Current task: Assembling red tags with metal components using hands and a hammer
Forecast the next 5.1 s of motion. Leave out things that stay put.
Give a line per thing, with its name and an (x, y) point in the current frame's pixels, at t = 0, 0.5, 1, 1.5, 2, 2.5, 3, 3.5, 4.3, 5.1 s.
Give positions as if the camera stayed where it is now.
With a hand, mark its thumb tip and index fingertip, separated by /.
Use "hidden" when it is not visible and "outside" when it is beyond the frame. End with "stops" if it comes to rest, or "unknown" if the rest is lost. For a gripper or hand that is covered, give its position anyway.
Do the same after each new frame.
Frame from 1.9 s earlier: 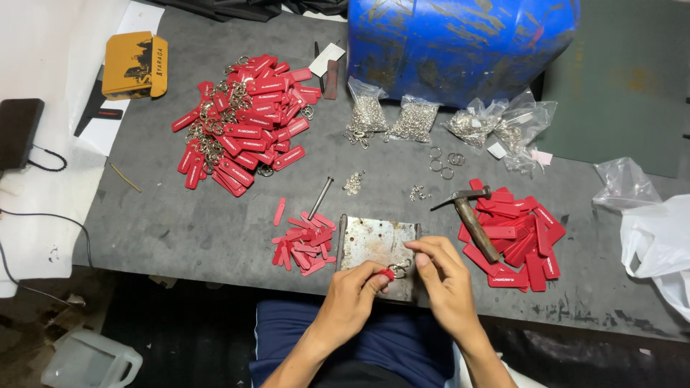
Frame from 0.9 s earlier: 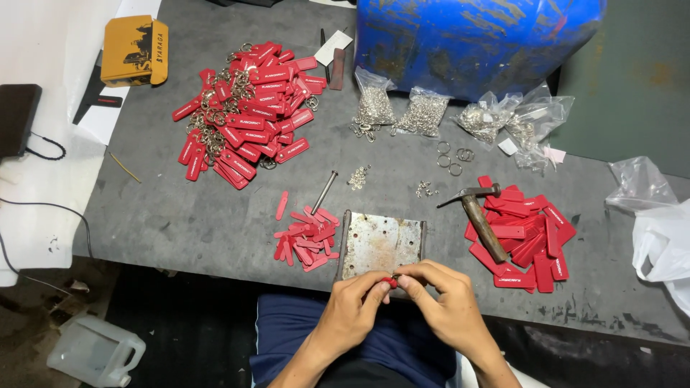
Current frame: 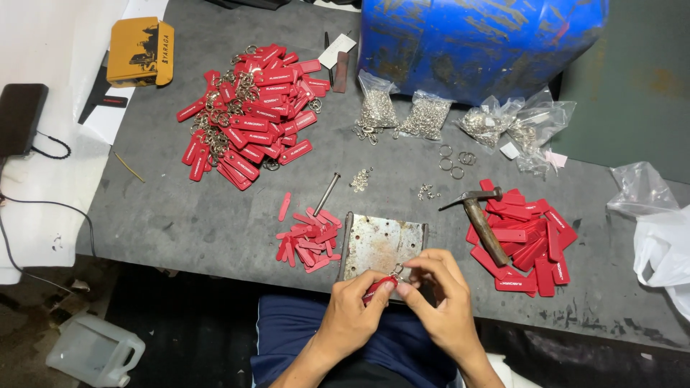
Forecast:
red tag keychain with metal ring and clasp: (383, 286) (386, 290) (386, 288) (376, 273) (367, 276) (337, 235) (255, 90) stops
left hand: (390, 285)/(392, 285) (392, 289)/(397, 289) (391, 288)/(396, 291) (379, 271)/(384, 271) (350, 249)/(353, 253) (301, 226)/(301, 223) (211, 119)/(196, 109) (307, 216)/(310, 203) (295, 236)/(287, 218) (291, 237)/(283, 219)
right hand: (404, 284)/(406, 267) (406, 278)/(399, 282) (408, 277)/(400, 280) (407, 268)/(401, 245) (373, 280)/(369, 288) (345, 233)/(341, 230) (319, 107)/(337, 81) (418, 237)/(417, 226) (464, 256)/(468, 245) (476, 261)/(474, 247)

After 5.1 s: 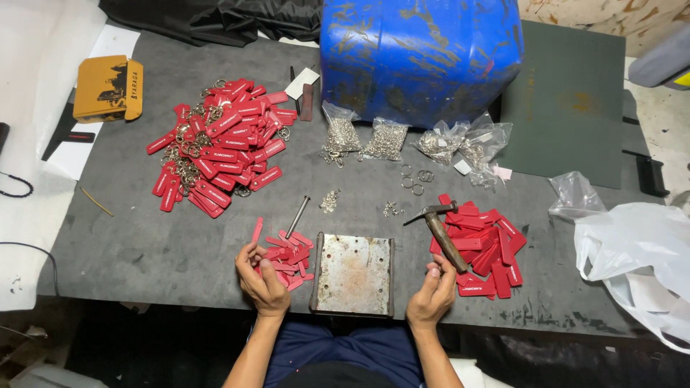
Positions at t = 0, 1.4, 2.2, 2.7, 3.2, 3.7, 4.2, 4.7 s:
wide red tag: hidden hidden (484, 247) (352, 292) (303, 266) (294, 263) (277, 262) (288, 273)
narrow red strap: hidden hidden hidden hidden hidden (272, 270) (289, 260) (319, 271)
left hand: (262, 262)/(254, 245) (261, 263)/(258, 245) (268, 262)/(267, 247) (355, 298)/(353, 279) (271, 286)/(273, 276) (280, 274)/(272, 264) (288, 257)/(286, 251) (304, 270)/(303, 279)
right hand: (437, 271)/(435, 258) (430, 266)/(431, 257) (473, 245)/(485, 241) (365, 282)/(363, 275) (307, 266)/(305, 258) (297, 254)/(294, 249) (294, 260)/(289, 255) (321, 273)/(322, 266)

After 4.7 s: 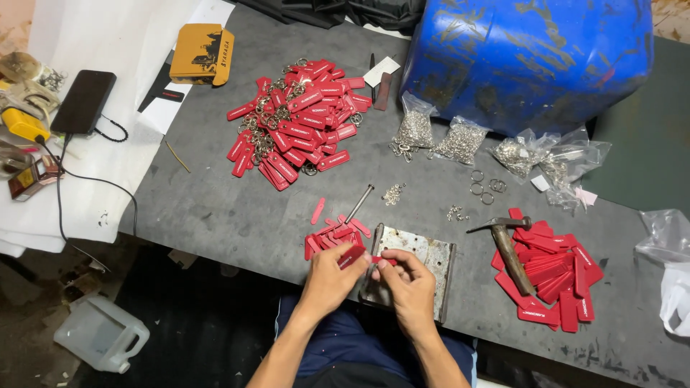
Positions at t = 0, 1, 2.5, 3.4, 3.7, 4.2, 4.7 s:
wide red tag: (350, 255) (392, 279) (399, 298) (399, 296) (392, 291) (389, 270) (388, 265)
narrow red strap: (378, 260) (417, 285) (425, 291) (424, 287) (413, 281) (406, 259) (403, 252)
left hand: (367, 255)/(364, 264) (412, 283)/(409, 292) (407, 296)/(405, 296) (407, 292)/(404, 296) (397, 289)/(395, 289) (391, 269)/(391, 271) (390, 262)/(391, 263)
right hand: (381, 262)/(382, 255) (427, 290)/(422, 281) (419, 295)/(420, 265) (423, 286)/(424, 263) (450, 270)/(452, 255) (472, 216)/(469, 211) (464, 204)/(466, 208)

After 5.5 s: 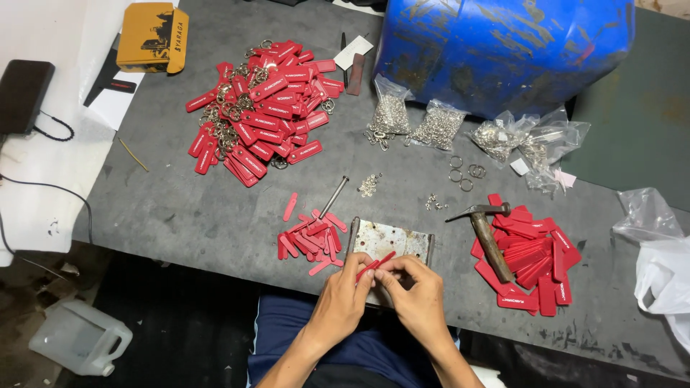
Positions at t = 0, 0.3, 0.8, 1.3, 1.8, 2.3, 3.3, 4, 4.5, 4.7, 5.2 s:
wide red tag: (367, 271) (370, 275) (369, 268) (365, 264) (361, 255) (363, 256) (348, 255) (349, 256) (360, 272) (361, 273) (366, 281)
narrow red strap: (385, 259) (387, 264) (389, 255) (386, 251) (381, 241) (383, 241) (367, 240) (368, 241) (383, 256) (383, 260) (390, 270)
metal key ring: (466, 184) (466, 184) (466, 184) (466, 184) (467, 185) (468, 181) hidden (388, 231) (397, 250) (394, 258) hidden
small metal clasp: hidden hidden hidden hidden hidden hidden (387, 140) (382, 228) (394, 251) (390, 264) (390, 278)
left hand: (369, 272)/(370, 266) (370, 278)/(374, 271) (374, 270)/(373, 258) (370, 260)/(378, 264) (366, 250)/(371, 261) (368, 250)/(375, 258) (353, 252)/(356, 267) (354, 252)/(358, 263) (364, 269)/(370, 279) (366, 272)/(371, 281) (371, 279)/(376, 291)
right hand: (377, 270)/(381, 271) (376, 274)/(378, 279) (380, 260)/(379, 267) (393, 249)/(389, 251) (462, 193)/(466, 183) (472, 186)/(471, 190) (386, 146)/(390, 141) (395, 228)/(392, 225) (401, 256)/(398, 253) (401, 260)/(397, 258) (403, 267)/(395, 266)

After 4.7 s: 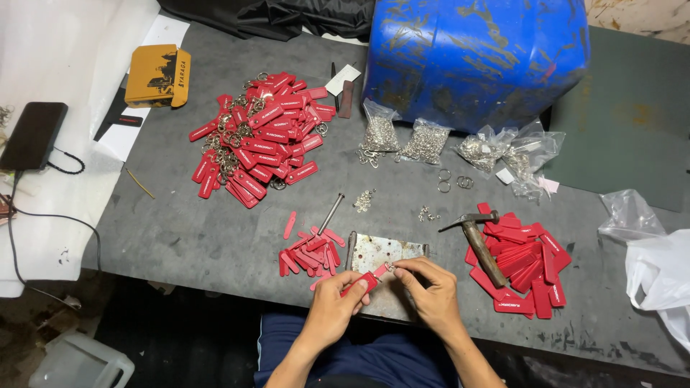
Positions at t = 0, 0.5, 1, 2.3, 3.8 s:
wide red tag: (360, 285) (365, 292) (366, 296) (361, 297) (378, 300)
narrow red strap: (381, 271) (388, 280) (391, 291) (384, 289) (400, 292)
small metal clasp: (388, 274) (389, 288) (392, 300) hidden hidden
left hand: (365, 283)/(371, 292) (371, 290)/(376, 301) (380, 290)/(384, 289) (378, 291)/(381, 291) (388, 294)/(395, 287)
right hand: (398, 270)/(395, 268) (400, 277)/(393, 276) (395, 290)/(389, 294) (400, 292)/(398, 290) (408, 292)/(406, 295)

